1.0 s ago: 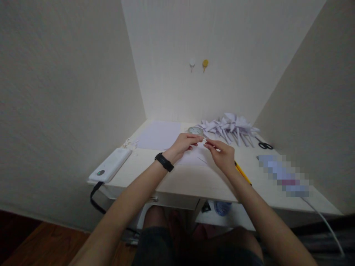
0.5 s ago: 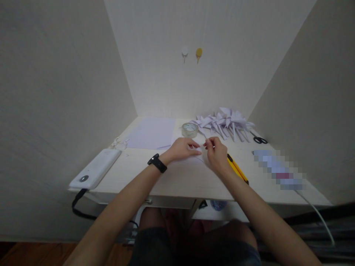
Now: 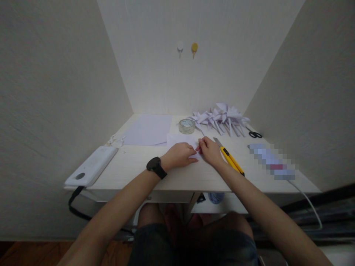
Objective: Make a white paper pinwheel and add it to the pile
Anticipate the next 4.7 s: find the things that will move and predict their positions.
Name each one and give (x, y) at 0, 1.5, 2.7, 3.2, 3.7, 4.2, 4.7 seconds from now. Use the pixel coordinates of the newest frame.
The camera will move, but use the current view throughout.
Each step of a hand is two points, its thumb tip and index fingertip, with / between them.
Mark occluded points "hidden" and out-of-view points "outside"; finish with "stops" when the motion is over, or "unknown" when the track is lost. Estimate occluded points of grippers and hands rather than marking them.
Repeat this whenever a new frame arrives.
white paper square for pinwheel: (187, 146) (189, 149) (193, 147) (196, 147) (195, 153) (203, 154) (197, 155)
left hand: (196, 160)/(194, 156) (193, 147)/(192, 143) (194, 145)/(193, 143) (192, 136)/(192, 139) (182, 170)/(190, 153) (192, 171)/(203, 164) (198, 182)/(199, 170)
right hand: (199, 140)/(199, 147) (196, 147)/(193, 147) (201, 141)/(199, 141) (207, 134)/(207, 139) (207, 136)/(209, 139) (207, 137)/(210, 140) (203, 136)/(206, 141)

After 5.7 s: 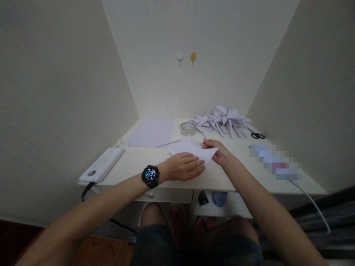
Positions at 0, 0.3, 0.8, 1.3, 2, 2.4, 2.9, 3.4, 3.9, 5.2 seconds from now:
white paper square for pinwheel: (194, 151) (193, 156) (189, 157) (191, 160) (191, 156) (187, 162) (189, 163) (197, 162) (200, 163) (202, 155)
left hand: (195, 172)/(204, 172) (198, 174)/(196, 172) unknown
right hand: (201, 140)/(205, 144) (199, 141)/(202, 145) (197, 142)/(201, 145) (197, 143)/(201, 147) (204, 138)/(206, 141) (200, 154)/(200, 155) (201, 164)/(198, 164) (214, 162)/(213, 163) (208, 154)/(207, 155) (203, 159)/(207, 161)

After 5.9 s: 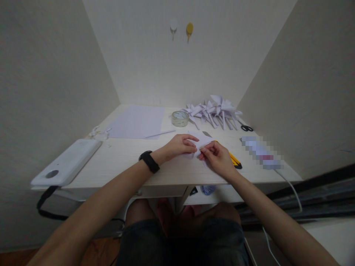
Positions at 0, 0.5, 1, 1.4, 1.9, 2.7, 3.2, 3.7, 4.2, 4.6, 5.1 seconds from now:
white paper square for pinwheel: (197, 147) (199, 147) (195, 140) (193, 153) (196, 156) stops
left hand: (197, 151)/(199, 142) (197, 147)/(198, 140) (185, 131)/(186, 126) (179, 136)/(178, 128) (202, 168)/(199, 164) (199, 151)/(199, 151) (199, 151)/(198, 149) (200, 153)/(199, 152) stops
right hand: (200, 149)/(204, 151) (212, 141)/(213, 144) (239, 140)/(237, 142) (211, 139)/(213, 145) unknown

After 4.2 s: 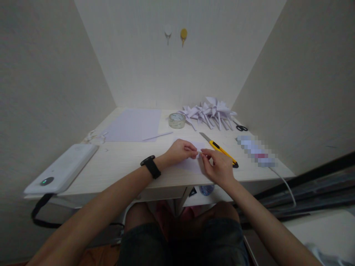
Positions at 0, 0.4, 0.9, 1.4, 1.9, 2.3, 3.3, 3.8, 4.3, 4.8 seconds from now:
white paper square for pinwheel: (194, 158) (193, 158) (194, 157) (195, 154) (194, 154) (194, 154) (182, 161) stops
left hand: (197, 155)/(197, 153) (196, 154)/(197, 154) (196, 153)/(197, 154) (197, 153)/(199, 154) (199, 154)/(200, 154) (197, 156)/(198, 156) (190, 149)/(192, 146) (188, 145)/(190, 145) (186, 154)/(189, 143) (186, 155)/(190, 142)
right hand: (204, 155)/(201, 152) (202, 156)/(201, 153) (202, 156)/(201, 155) (198, 154)/(202, 151) (198, 154)/(199, 152) (197, 156)/(198, 154) (194, 166)/(193, 161) (195, 165)/(194, 159) (193, 165)/(194, 159) (190, 163)/(192, 157)

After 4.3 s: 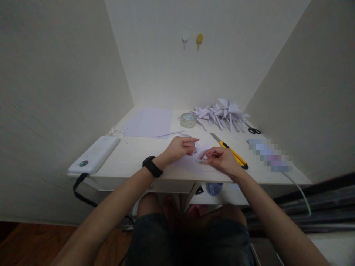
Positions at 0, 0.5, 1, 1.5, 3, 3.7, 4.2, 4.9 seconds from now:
left hand: (196, 151)/(199, 141) (196, 152)/(200, 140) (196, 153)/(200, 141) (196, 151)/(199, 139) (199, 153)/(199, 133) (199, 155)/(193, 137) (200, 160)/(197, 148) (196, 139)/(203, 132)
right hand: (202, 162)/(203, 157) (199, 159)/(201, 154) (198, 159)/(200, 155) (194, 157)/(197, 150) (197, 156)/(201, 148) (197, 157)/(201, 141) (200, 164)/(202, 156) (200, 160)/(202, 158)

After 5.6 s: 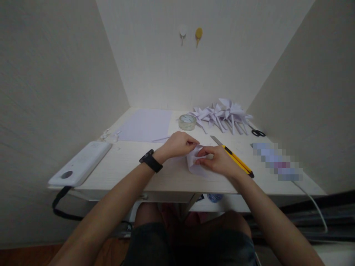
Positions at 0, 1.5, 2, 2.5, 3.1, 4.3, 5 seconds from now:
white paper square for pinwheel: (196, 159) (199, 150) (199, 149) (199, 149) stops
left hand: (194, 146)/(199, 145) (195, 149)/(196, 130) (196, 149)/(197, 130) (196, 149)/(198, 130) (196, 145)/(195, 129) (197, 146)/(198, 130) (197, 144)/(195, 128)
right hand: (196, 160)/(197, 159) (197, 156)/(201, 156) (197, 155)/(201, 153) (197, 154)/(198, 149) (197, 154)/(199, 152) (199, 151)/(199, 149) (201, 149)/(200, 148)

